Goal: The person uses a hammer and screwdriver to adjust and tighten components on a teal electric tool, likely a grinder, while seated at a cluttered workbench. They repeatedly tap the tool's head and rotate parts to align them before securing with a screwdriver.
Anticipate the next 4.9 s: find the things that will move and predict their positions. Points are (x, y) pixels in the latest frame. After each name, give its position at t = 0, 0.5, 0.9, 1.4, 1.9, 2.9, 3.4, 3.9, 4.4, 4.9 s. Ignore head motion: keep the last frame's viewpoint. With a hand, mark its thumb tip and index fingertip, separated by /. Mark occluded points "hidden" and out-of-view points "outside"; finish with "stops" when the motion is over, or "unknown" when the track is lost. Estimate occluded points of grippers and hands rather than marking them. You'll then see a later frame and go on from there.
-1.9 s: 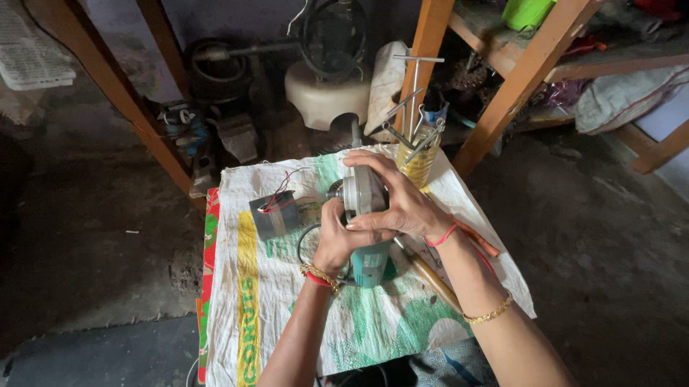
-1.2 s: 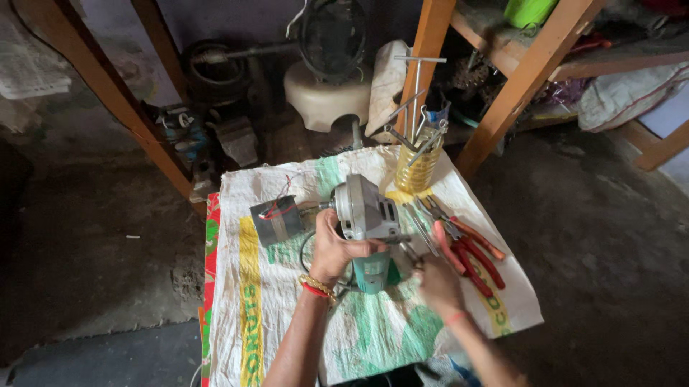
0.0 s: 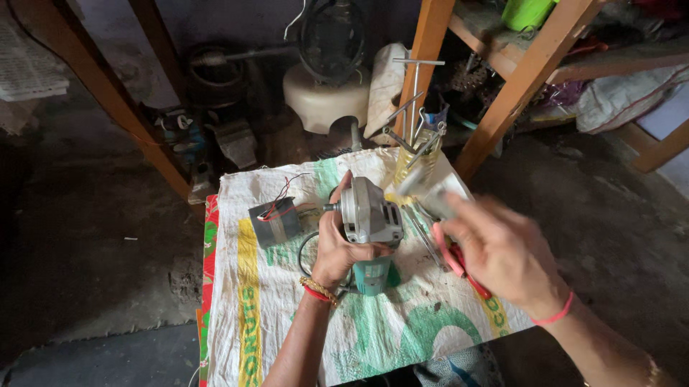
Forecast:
teal angle grinder with silver head: (369, 232) (368, 232) (368, 233) (370, 231) (368, 229) (373, 234) (371, 231) (373, 238) (377, 221) (346, 223)
wooden-handled hammer: (474, 226) (476, 230) (476, 236) (466, 249) (471, 228) (461, 240) (467, 235) (432, 268) (436, 276) (436, 276)
left hand: (383, 256)/(351, 172) (387, 255)/(357, 177) (384, 249)/(365, 179) (386, 249)/(367, 188) (371, 246)/(364, 204) (395, 242)/(361, 170) (387, 247)/(365, 177) (371, 261)/(374, 216) (429, 254)/(345, 200) (377, 229)/(339, 192)
right hand: (448, 224)/(443, 197) (450, 234)/(441, 209) (464, 236)/(458, 203) (444, 244)/(435, 216) (456, 222)/(453, 195) (442, 246)/(428, 212) (460, 239)/(451, 208) (412, 268)/(408, 244) (361, 254)/(379, 221) (327, 259)/(366, 227)

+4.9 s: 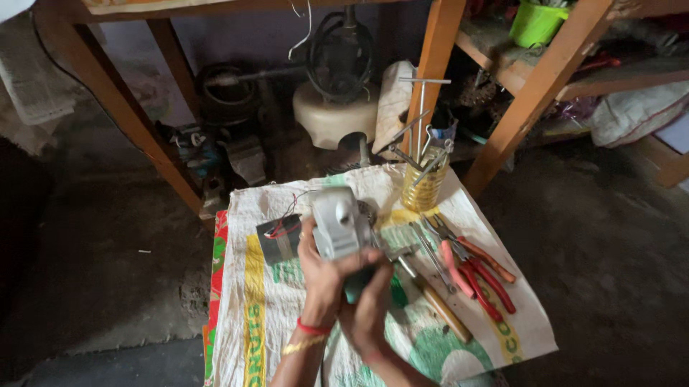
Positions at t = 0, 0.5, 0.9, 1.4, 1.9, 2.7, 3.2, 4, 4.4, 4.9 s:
teal angle grinder with silver head: (349, 245) (347, 264) (339, 261) (349, 264) (337, 263) (348, 262) (353, 261) (354, 260) (353, 252) (280, 241)
wooden-handled hammer: (433, 296) (426, 290) (455, 288) (447, 254) (452, 272) (449, 256) (443, 265) (451, 268) (439, 287) (434, 298)
left hand: (379, 253)/(342, 214) (353, 287)/(342, 223) (342, 262)/(334, 214) (361, 272)/(348, 218) (339, 269)/(331, 221) (355, 270)/(345, 223) (365, 282)/(348, 221) (367, 281)/(350, 215) (369, 270)/(343, 212) (298, 251)/(253, 208)
right hand: (329, 281)/(370, 248) (415, 288)/(423, 274) (436, 250)/(438, 254) (436, 235)/(419, 215) (443, 242)/(432, 230) (426, 256)/(406, 226) (412, 259)/(399, 230) (440, 255)/(435, 237) (424, 285)/(426, 263) (382, 306)/(391, 278)

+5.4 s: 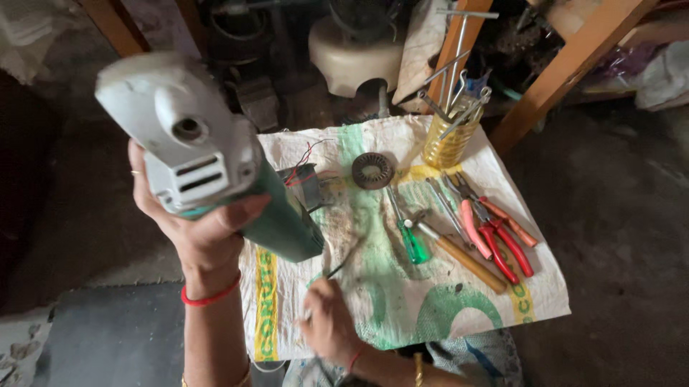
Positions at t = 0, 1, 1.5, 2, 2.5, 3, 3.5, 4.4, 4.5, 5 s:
teal angle grinder with silver head: (221, 167) (351, 218) (360, 212) (365, 224) (347, 229) (348, 223) (343, 221) (342, 230) (344, 231) (348, 238)
wooden-handled hammer: (458, 254) (456, 247) (424, 217) (444, 257) (443, 256) (444, 252) stops
left hand: (250, 199)/(175, 123) (385, 224)/(348, 180) (393, 218)/(357, 176) (412, 233)/(405, 186) (391, 221)/(398, 186) (393, 233)/(397, 191) (404, 237)/(376, 187) (407, 253)/(373, 193) (411, 251)/(377, 195) (401, 255)/(378, 205)
right hand: (297, 310)/(311, 302) (423, 227)/(427, 225) (412, 212)/(417, 206) (400, 246)/(405, 220) (408, 248)/(413, 231) (408, 241)/(416, 233) (411, 240)/(413, 230) (403, 210)/(412, 193) (404, 213)/(415, 193) (403, 230)/(404, 197)

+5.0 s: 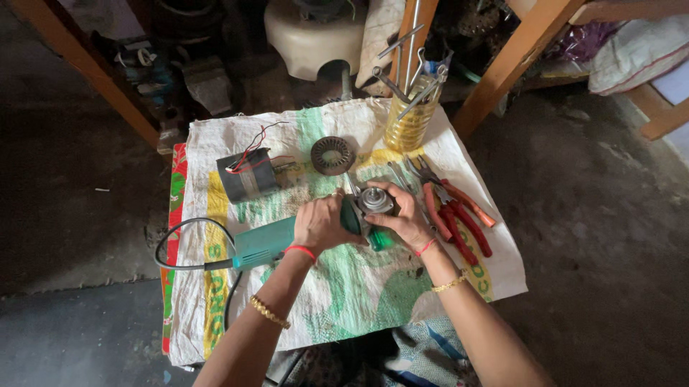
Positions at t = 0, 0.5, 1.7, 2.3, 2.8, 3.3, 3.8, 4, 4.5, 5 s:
left hand: (365, 244)/(342, 193) (367, 246)/(345, 203) (370, 232)/(343, 184) stops
right hand: (367, 219)/(368, 184) (366, 232)/(374, 195) (368, 222)/(365, 185) (360, 212)/(370, 182) (363, 211)/(373, 184) (365, 213)/(366, 178) (447, 178)/(447, 175) (423, 190)/(421, 180) (418, 198)/(416, 188) (397, 198)/(399, 195)

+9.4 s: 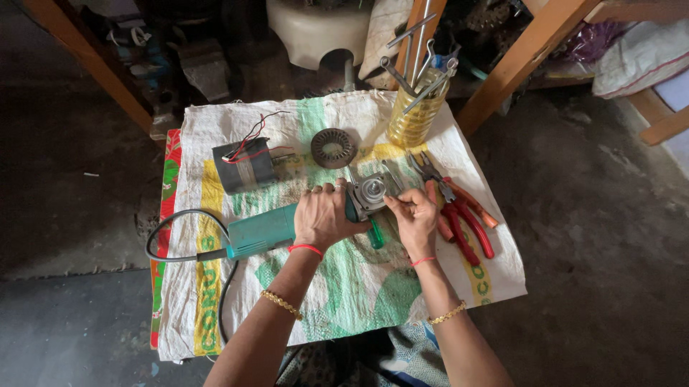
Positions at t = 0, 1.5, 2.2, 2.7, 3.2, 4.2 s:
green-handled screwdriver: (372, 228) (372, 228) (382, 239) (429, 196) (414, 165) (421, 172)
left hand: (369, 230)/(340, 182) (370, 230)/(339, 180) (371, 227)/(341, 178) (384, 219)/(350, 179) (387, 219)/(356, 192) (390, 220)/(354, 167)
right hand: (385, 197)/(394, 201) (393, 196)/(407, 214) (387, 260)/(394, 239) (446, 178)/(447, 164) (425, 145)/(425, 130) (448, 158)/(455, 154)

